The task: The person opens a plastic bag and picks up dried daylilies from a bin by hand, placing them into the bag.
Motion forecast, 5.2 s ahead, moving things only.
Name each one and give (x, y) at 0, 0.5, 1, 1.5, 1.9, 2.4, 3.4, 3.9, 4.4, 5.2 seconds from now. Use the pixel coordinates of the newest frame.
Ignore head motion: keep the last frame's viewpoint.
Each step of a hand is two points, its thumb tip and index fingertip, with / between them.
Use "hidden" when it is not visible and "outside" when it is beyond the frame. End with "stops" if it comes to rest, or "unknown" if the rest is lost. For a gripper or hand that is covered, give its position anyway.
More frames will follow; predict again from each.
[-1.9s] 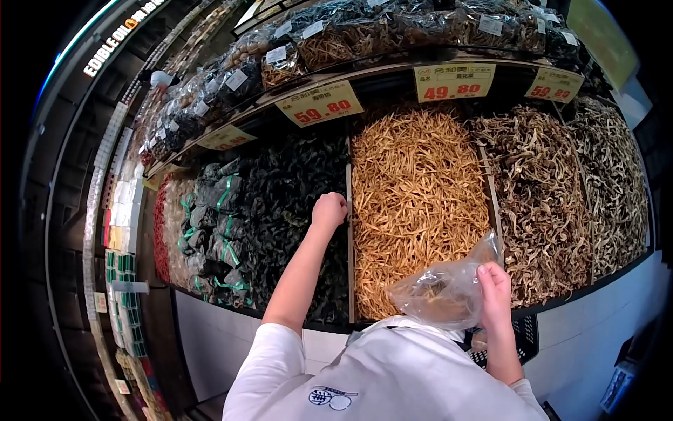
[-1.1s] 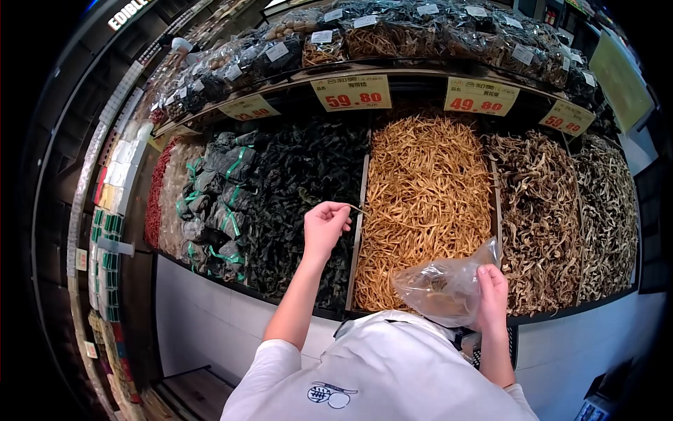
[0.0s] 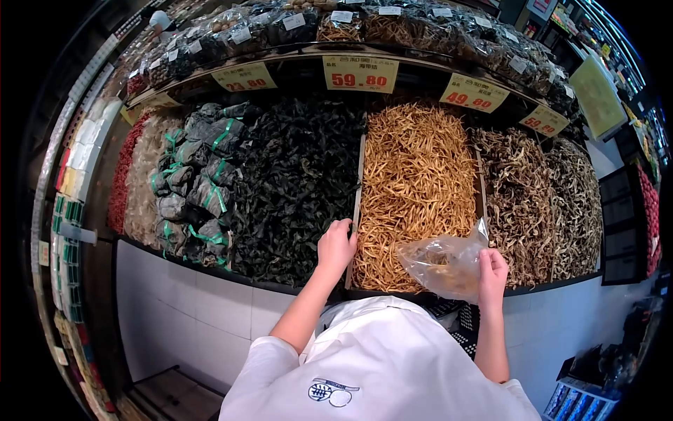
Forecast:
clear plastic bag: (448, 265) (442, 262) (441, 261) (441, 263) (448, 265) (448, 266) (505, 231) (536, 250) (521, 247) (511, 249)
dried daylily strand: hidden hidden (356, 220) (386, 238) hidden hidden hidden hidden hidden hidden
left hand: (355, 233)/(350, 224) (355, 226)/(349, 228) (354, 220)/(347, 224) (384, 238)/(381, 240) (426, 262)/(426, 251) (421, 265)/(420, 261) (440, 293)/(444, 287) (443, 312)/(461, 310) (440, 300)/(454, 296) (432, 295)/(435, 293)
right hand: (484, 251)/(477, 258) (480, 246)/(474, 254) (477, 248)/(471, 254) (477, 253)/(472, 259) (477, 254)/(471, 261) (477, 256)/(472, 262) (551, 226)/(542, 231) (577, 248)/(569, 251) (565, 248)/(556, 252) (552, 248)/(543, 253)

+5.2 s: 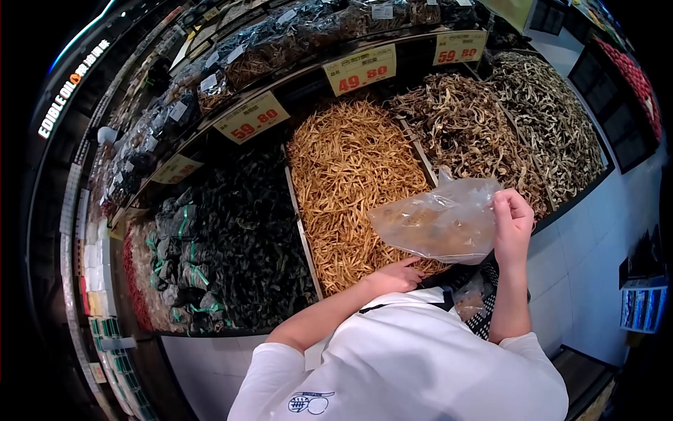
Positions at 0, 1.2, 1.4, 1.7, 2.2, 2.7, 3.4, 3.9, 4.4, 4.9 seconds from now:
clear plastic bag: (440, 221) (424, 249) (422, 249) (421, 257) (414, 257) (414, 256) (411, 256) (418, 256) (415, 256) (409, 256)
dried daylily strand: hidden hidden hidden hidden hidden (329, 221) (323, 214) (397, 262) hidden hidden
left hand: (407, 288)/(411, 286) (426, 272)/(418, 252) (429, 275)/(420, 265) (415, 306)/(413, 297) (345, 221)/(326, 201) (333, 222)/(329, 214) (320, 222)/(319, 215) (388, 267)/(393, 259) (421, 279)/(430, 260) (336, 219)/(317, 203)
right hand: (498, 195)/(490, 205) (451, 227)/(447, 233) (451, 232)/(447, 239) (459, 220)/(453, 229) (446, 223)/(443, 233) stops

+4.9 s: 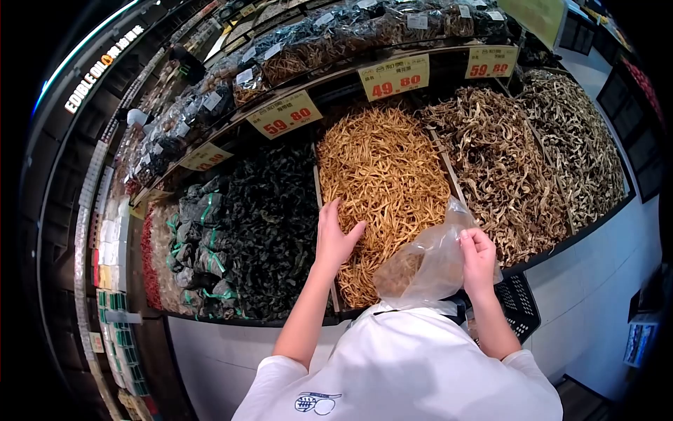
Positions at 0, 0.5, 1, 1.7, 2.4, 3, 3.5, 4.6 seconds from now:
dried daylily strand: hidden hidden (353, 215) (341, 211) (321, 212) (364, 237) (411, 261) (404, 278)
left hand: (360, 221)/(342, 203) (357, 220)/(351, 212) (357, 218)/(351, 212) (341, 215)/(337, 211) (321, 214)/(319, 210) (363, 241)/(361, 233) (403, 269)/(404, 262) (392, 283)/(400, 278)

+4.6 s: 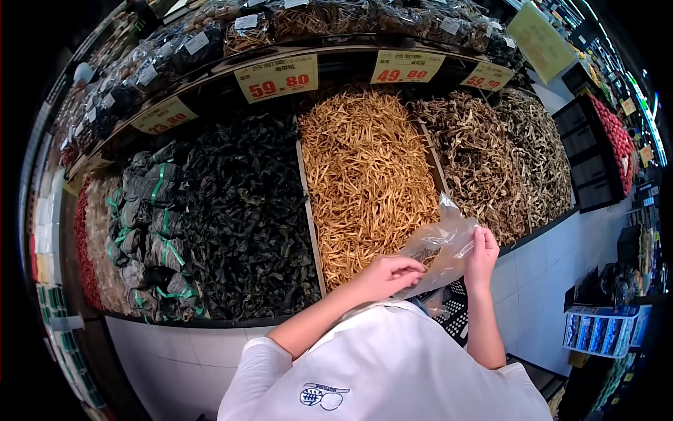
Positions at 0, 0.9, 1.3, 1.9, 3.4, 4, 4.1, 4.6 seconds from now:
clear plastic bag: (439, 252) (431, 259) (441, 259) (442, 256) (453, 255) (463, 252) (465, 249) (468, 245)
dried daylily strand: hidden hidden (379, 190) (374, 222) (382, 210) hidden hidden hidden
left hand: (415, 274)/(421, 268) (379, 198)/(374, 178) (372, 193)/(371, 187) (371, 225)/(370, 221) (384, 224)/(380, 213) (391, 197)/(383, 176) (387, 194)/(382, 178) (390, 194)/(386, 184)
right hand: (479, 229)/(470, 235) (468, 255)/(486, 240) (402, 305)/(399, 287) (416, 281)/(421, 271) (415, 291)/(418, 268) (418, 284)/(430, 282) (420, 285)/(432, 283) (419, 277)/(427, 275)

